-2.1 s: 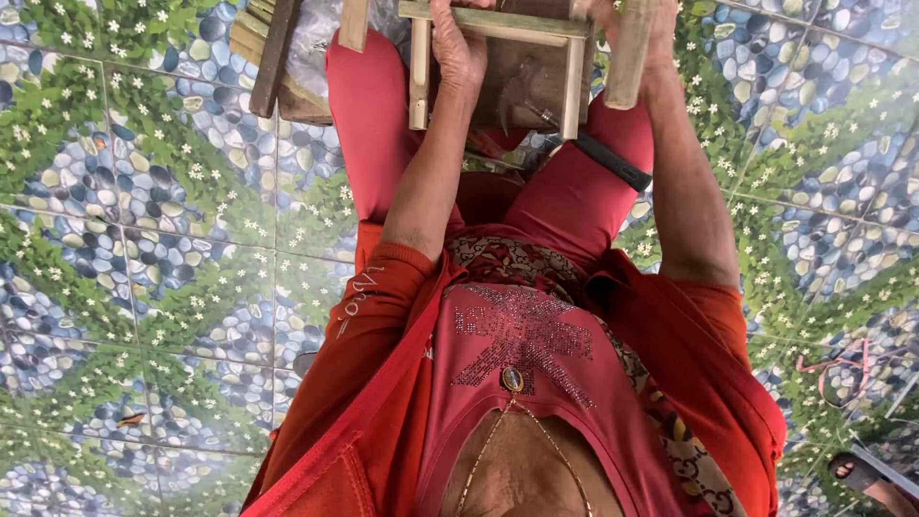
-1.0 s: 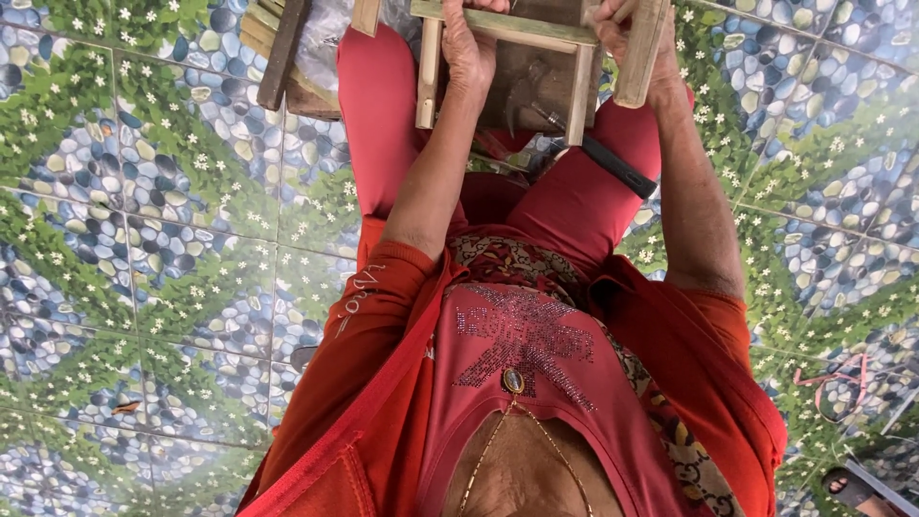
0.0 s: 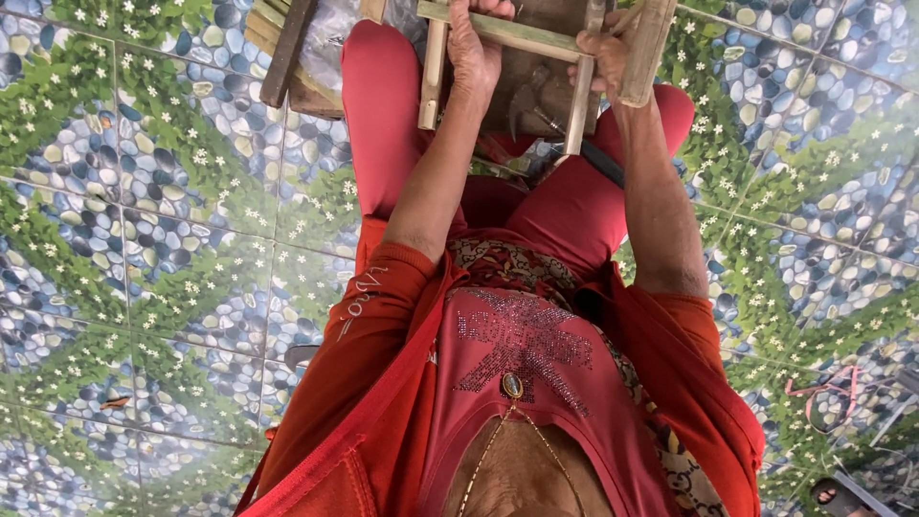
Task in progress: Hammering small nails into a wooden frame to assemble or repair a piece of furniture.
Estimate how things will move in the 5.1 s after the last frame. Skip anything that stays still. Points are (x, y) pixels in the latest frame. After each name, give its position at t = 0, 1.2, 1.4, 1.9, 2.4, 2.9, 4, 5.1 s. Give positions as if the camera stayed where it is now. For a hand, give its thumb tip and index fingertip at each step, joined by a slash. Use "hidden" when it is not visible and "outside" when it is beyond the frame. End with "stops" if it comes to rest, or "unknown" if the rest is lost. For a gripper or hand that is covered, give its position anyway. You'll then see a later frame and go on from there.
wooden stool frame: (511, 42) (519, 48) (522, 44) (524, 44) (536, 42) (543, 45) (552, 50) (546, 53)
green bamboo slat: (507, 30) (512, 37) (516, 35) (519, 36) (526, 34) (529, 38) (544, 41) (537, 42)
left hand: outside/(475, 2) (530, 48)/(550, 3) (546, 63)/(565, 25) (538, 47)/(564, 29) (549, 46)/(571, 26) (554, 47)/(581, 27) (565, 46)/(585, 32) (551, 52)/(575, 35)
right hand: (586, 33)/(611, 15) (591, 40)/(591, 43) (595, 36)/(602, 29) (609, 33)/(618, 21) (620, 30)/(626, 21) (629, 34)/(621, 30) (626, 36)/(632, 31) (619, 44)/(625, 30)

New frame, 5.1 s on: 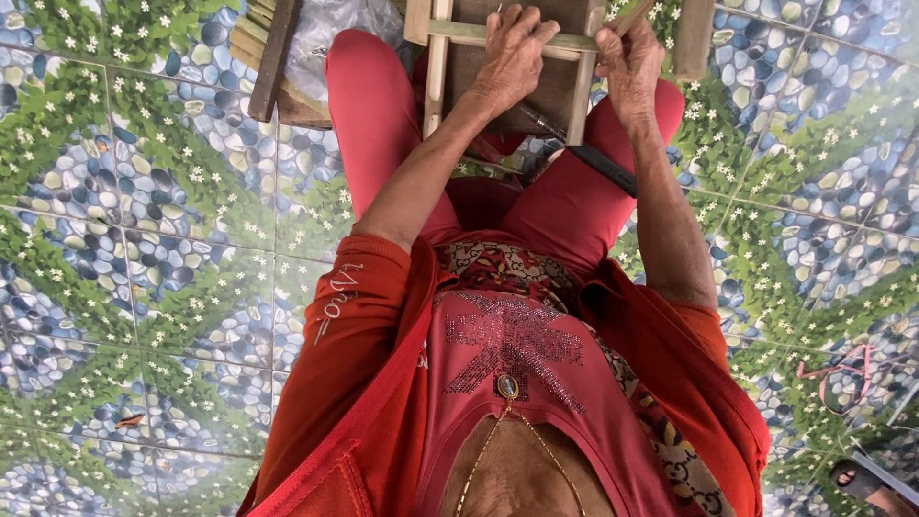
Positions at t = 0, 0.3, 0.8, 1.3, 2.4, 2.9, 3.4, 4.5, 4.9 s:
green bamboo slat: (515, 36) (515, 35) (514, 35) (518, 35) (523, 38) (519, 34) (515, 32) (556, 29) (556, 29)
claw hammer with dark wooden handle: (277, 46) (277, 46) (277, 46) (277, 46) (277, 46) (277, 46) (277, 46) (296, 27) (296, 28)
left hand: (531, 44)/(553, 25) (528, 46)/(548, 30) (527, 47)/(545, 29) (531, 40)/(553, 32) (544, 53)/(550, 27) (535, 42)/(551, 19) (544, 34)/(547, 18) (295, 95)/(270, 87) (303, 94)/(291, 92)
right hand: (597, 31)/(602, 16) (603, 38)/(611, 29) (595, 30)/(604, 22) (594, 39)/(600, 27) (577, 69)/(601, 38) (578, 65)/(598, 38) (580, 49)/(597, 42) (575, 69)/(605, 47) (573, 73)/(605, 39)

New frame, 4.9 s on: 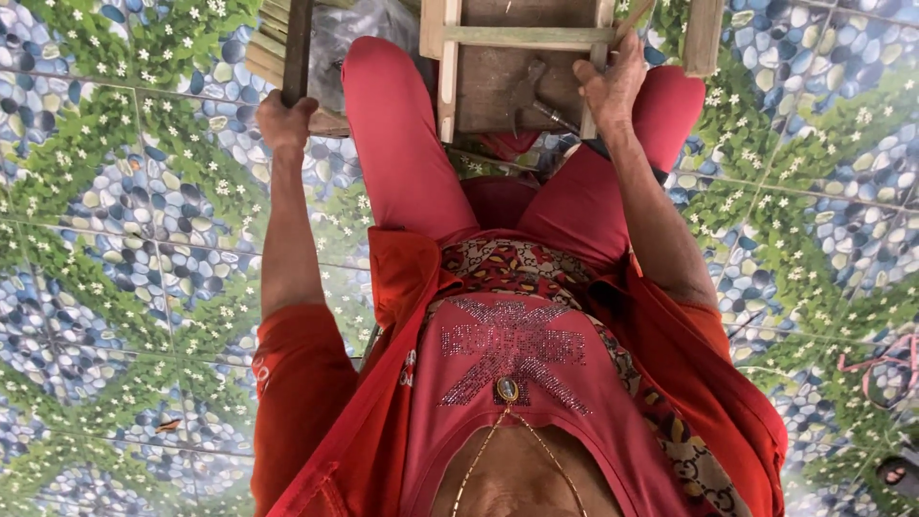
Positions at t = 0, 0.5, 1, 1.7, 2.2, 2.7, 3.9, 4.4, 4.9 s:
wooden stool frame: (538, 46) (555, 45) (562, 42) (549, 43) (549, 43) (537, 27) (533, 39) (531, 41) (541, 42)
green bamboo slat: (528, 36) (528, 36) (528, 36) (528, 36) (528, 36) (524, 15) (530, 28) stops
claw hammer with dark wooden handle: (299, 40) (333, 79) (486, 135) (538, 144) (601, 150) (663, 156) (672, 167) (699, 102) (716, 97)
left hand: (312, 103)/(301, 102) (344, 163)/(327, 163) (463, 220)/(447, 221) (513, 231)/(496, 227) (527, 190)/(522, 191) (517, 25)/outside (504, 27)/(533, 8) (498, 24)/(523, 10) (509, 31)/(528, 17)
right hand: (581, 61)/(613, 23) (598, 63)/(626, 30) (606, 61)/(627, 28) (579, 150)/(574, 138) (586, 179)/(577, 158) (632, 188)/(640, 178) (640, 197)/(645, 181) (641, 128)/(654, 110) (679, 89)/(696, 68)

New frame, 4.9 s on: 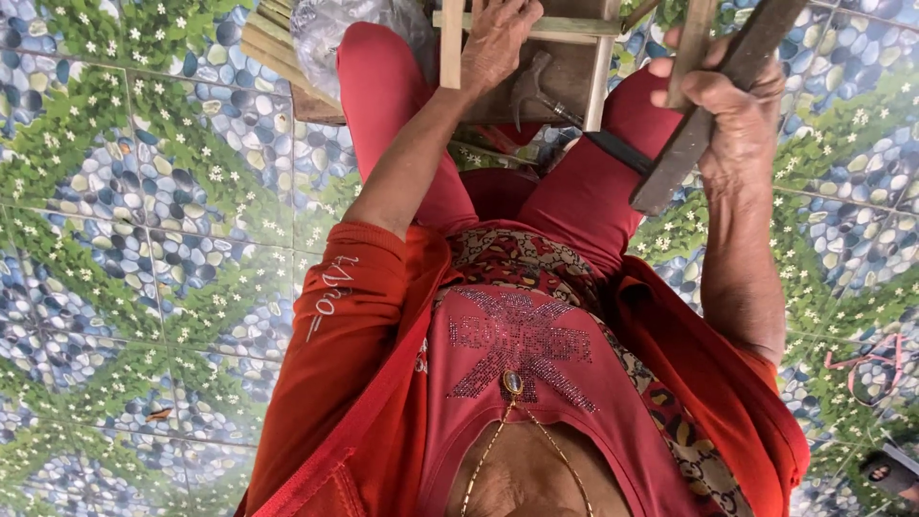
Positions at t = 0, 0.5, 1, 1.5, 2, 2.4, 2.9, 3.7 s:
wooden stool frame: (546, 34) (536, 34) (534, 36) (536, 36) (533, 34) (525, 35) (516, 39) (537, 41)
claw hammer with dark wooden handle: (727, 86) (715, 90) (698, 85) (698, 85) (699, 82) (682, 87) (673, 88) (430, 81)
right hand: (687, 80)/(706, 58) (687, 69)/(703, 44) (674, 66)/(689, 36) (672, 64)/(691, 39) (662, 72)/(688, 39) (639, 83)/(659, 50) (644, 98)/(652, 59) (696, 67)/(681, 33)

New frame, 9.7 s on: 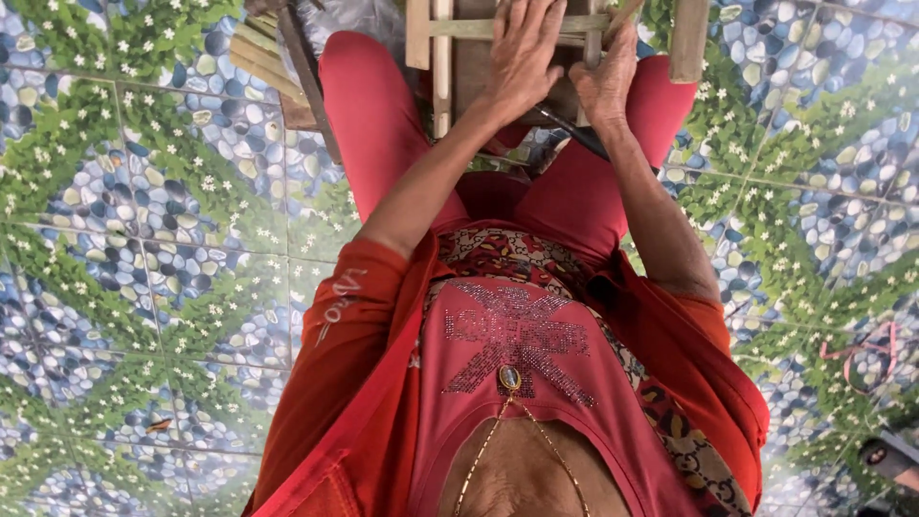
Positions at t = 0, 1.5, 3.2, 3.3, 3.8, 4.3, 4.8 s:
left hand: (557, 56)/outside (561, 27)/(560, 19) (456, 21)/(452, 22) (457, 23)/(452, 11) (509, 40)/(514, 0) (521, 32)/(524, 17) (520, 29)/(525, 18)
right hand: (583, 68)/(610, 8) (598, 45)/(615, 9) (604, 35)/(609, 18) (604, 37)/(612, 14) (615, 44)/(605, 26) (591, 56)/(605, 17) (603, 56)/(612, 7)

